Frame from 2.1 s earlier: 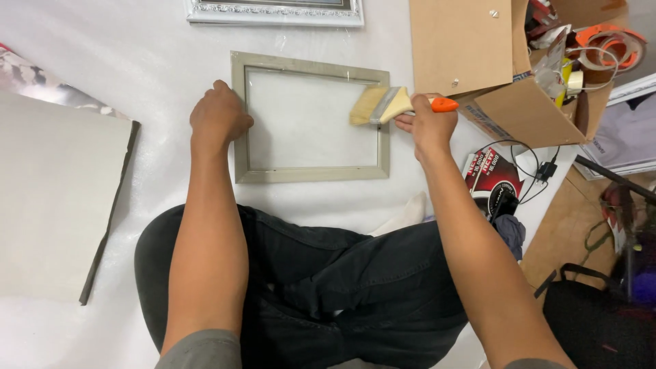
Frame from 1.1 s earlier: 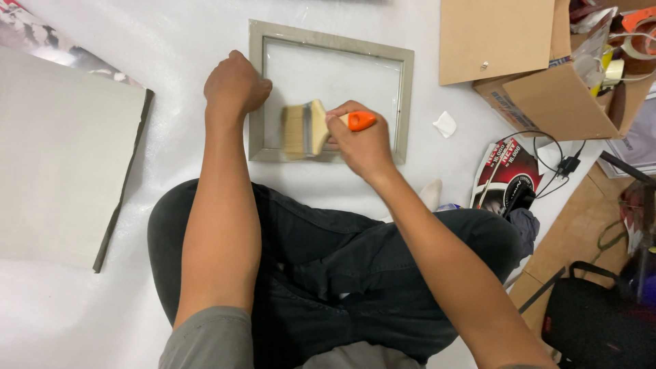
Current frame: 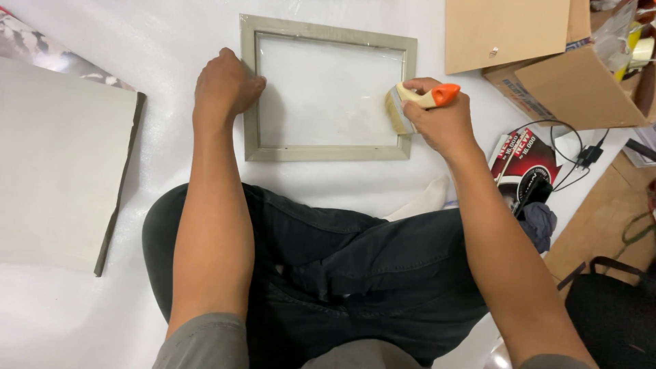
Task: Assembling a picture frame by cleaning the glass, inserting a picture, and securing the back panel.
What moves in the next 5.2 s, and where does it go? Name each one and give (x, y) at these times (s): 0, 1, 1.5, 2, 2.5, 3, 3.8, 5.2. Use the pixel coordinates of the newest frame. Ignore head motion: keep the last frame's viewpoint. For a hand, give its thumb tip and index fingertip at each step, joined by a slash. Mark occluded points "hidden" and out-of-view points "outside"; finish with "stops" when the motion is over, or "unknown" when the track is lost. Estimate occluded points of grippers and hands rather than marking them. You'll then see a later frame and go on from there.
paintbrush with orange-tipped handle: (409, 103) (375, 111) (385, 98) (353, 107) (305, 90) (419, 76) (349, 107) (400, 93)
left hand: (256, 83)/(235, 72) (263, 80)/(236, 73) (265, 89)/(235, 70) (249, 98)/(231, 70) (246, 103)/(225, 76) (251, 102)/(230, 75) (264, 100)/(229, 76) (257, 100)/(232, 73)
right hand: (408, 107)/(407, 88) (375, 119)/(367, 102) (386, 103)/(382, 84) (357, 96)/(360, 94) (314, 93)/(313, 77) (426, 82)/(427, 66) (361, 112)/(353, 93) (409, 92)/(405, 89)

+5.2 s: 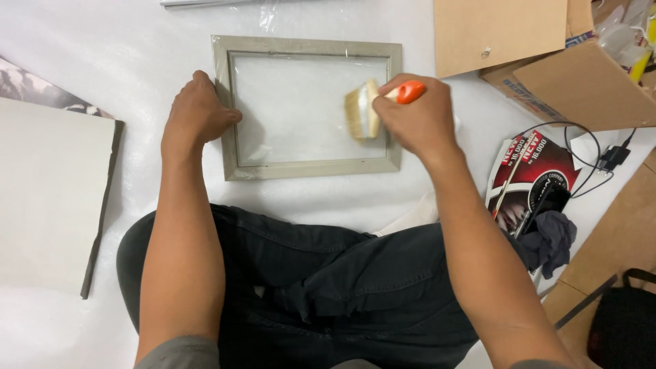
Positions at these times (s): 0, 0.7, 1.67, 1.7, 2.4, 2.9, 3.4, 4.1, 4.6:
paintbrush with orange-tipped handle: (377, 104) (363, 80) (297, 104) (310, 105) (456, 137) (442, 131) stops
small white tissue: (456, 124) (456, 124) (456, 124) (456, 124) (456, 124) hidden hidden (420, 75) (339, 111)
left hand: (236, 119)/(211, 95) (242, 120)/(208, 97) (232, 106)/(211, 91) (233, 106)/(211, 91) (233, 100)/(206, 91) (231, 98)/(207, 93) (228, 97)/(205, 93) (255, 80)/(236, 69) (327, 114)/(326, 113)
right hand: (384, 103)/(381, 100) (403, 85)/(400, 73) (386, 86)/(383, 74) (397, 88)/(394, 76) (452, 81)/(458, 96) (430, 106)/(442, 92) (449, 109)/(446, 101) (429, 76)/(423, 69) (350, 112)/(358, 95)

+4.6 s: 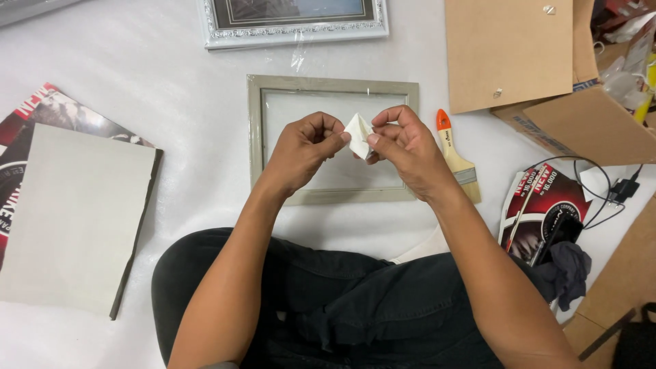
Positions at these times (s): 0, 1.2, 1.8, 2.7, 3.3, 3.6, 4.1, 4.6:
small white tissue: (359, 136) (355, 141) (353, 136) (351, 127) (357, 141) (358, 157) (360, 124) (357, 126)
left hand: (347, 138)/(346, 137) (352, 143)/(349, 138) (355, 141)/(349, 129) (340, 130)/(339, 122) (317, 148)/(338, 142) (347, 154)/(347, 154) (352, 131)/(351, 128) (350, 137)/(352, 121)
right hand: (368, 136)/(375, 121) (368, 141)/(368, 116) (372, 133)/(374, 124) (368, 136)/(368, 118) (378, 142)/(373, 142) (378, 148)/(361, 139) (365, 126)/(367, 134) (362, 139)/(376, 109)

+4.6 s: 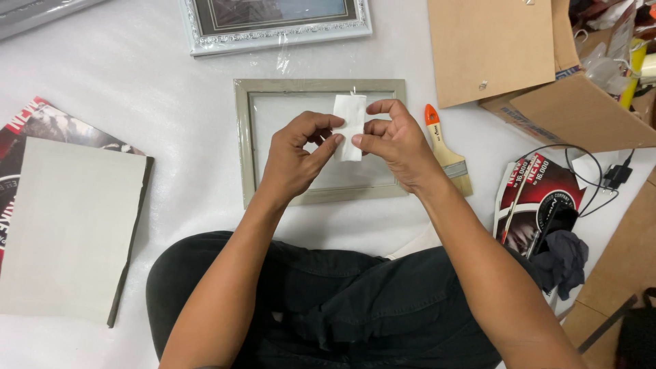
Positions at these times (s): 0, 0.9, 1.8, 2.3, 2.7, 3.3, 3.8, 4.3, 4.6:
small white tissue: (348, 127) (346, 140) (350, 142) (299, 174) (264, 98) (281, 152) (317, 106) (289, 154) (261, 93)
left hand: (341, 138)/(342, 122) (334, 145)/(339, 138) (296, 111)/(292, 99) (255, 118)/(237, 108) (262, 138)/(243, 116) (258, 130)/(243, 110) (254, 134)/(234, 114) (254, 132)/(243, 114) (261, 128)/(243, 113)
right hand: (353, 140)/(367, 110) (343, 154)/(348, 112) (352, 145)/(357, 140) (301, 209)/(297, 180) (271, 134)/(268, 102) (276, 193)/(279, 157) (309, 144)/(320, 111) (294, 189)/(290, 159) (274, 133)/(264, 96)

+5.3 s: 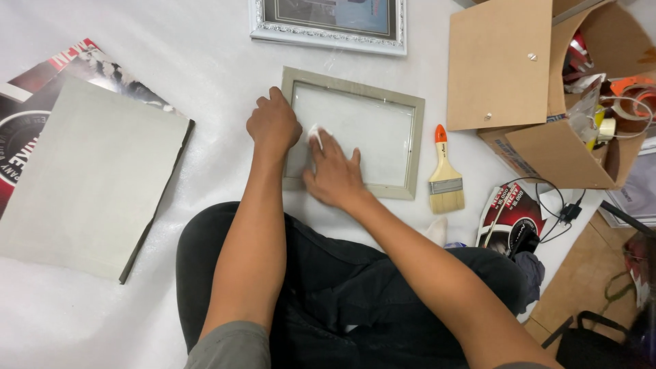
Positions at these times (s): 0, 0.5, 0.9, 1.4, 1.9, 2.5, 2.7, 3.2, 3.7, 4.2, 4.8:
small white tissue: (315, 133) (328, 138) (339, 128) (348, 160) (363, 102) (367, 145) (378, 108) (389, 157) (387, 155) (384, 111) (378, 151)
left hand: (285, 122)/(275, 105) (285, 121)/(276, 105) (287, 122)/(276, 104) (282, 122)/(270, 102) (281, 121)/(272, 102) (288, 124)/(267, 102) (289, 124)/(267, 102) (295, 122)/(270, 100) (397, 197)/(386, 162) (391, 148)/(382, 116) (391, 183)/(373, 152)
right hand: (308, 171)/(313, 140) (325, 177)/(327, 145) (326, 158)/(339, 134) (333, 193)/(346, 166) (351, 128)/(363, 106) (359, 180)/(366, 149) (366, 135)/(378, 110) (405, 165)/(396, 146) (473, 130)/(470, 114) (505, 132)/(504, 114) (512, 130)/(511, 114)

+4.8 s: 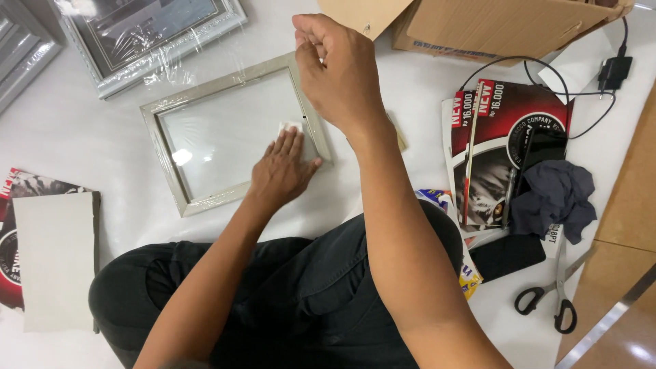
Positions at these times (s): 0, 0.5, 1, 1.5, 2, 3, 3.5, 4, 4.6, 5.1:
small white tissue: (290, 130) (269, 76) (286, 135) (282, 129) (268, 112) (250, 117) (246, 138) (240, 128) (231, 125) (231, 160)
left hand: (319, 159)/(295, 131) (291, 108)/(277, 80) (292, 158)/(291, 139) (300, 157)/(283, 133) (287, 130)/(271, 121) (290, 137)/(255, 120) (290, 163)/(249, 140) (288, 150)/(245, 131) (267, 151)/(238, 130) (270, 182)/(238, 164)
right hand: (305, 47)/(295, 24) (300, 38)/(292, 15) (300, 39)/(292, 21) (303, 48)/(295, 24) (292, 53)/(288, 32) (285, 89)/(279, 77) (284, 103)/(282, 88) (287, 102)/(284, 88) (295, 160)/(293, 153) (292, 161)/(292, 153)

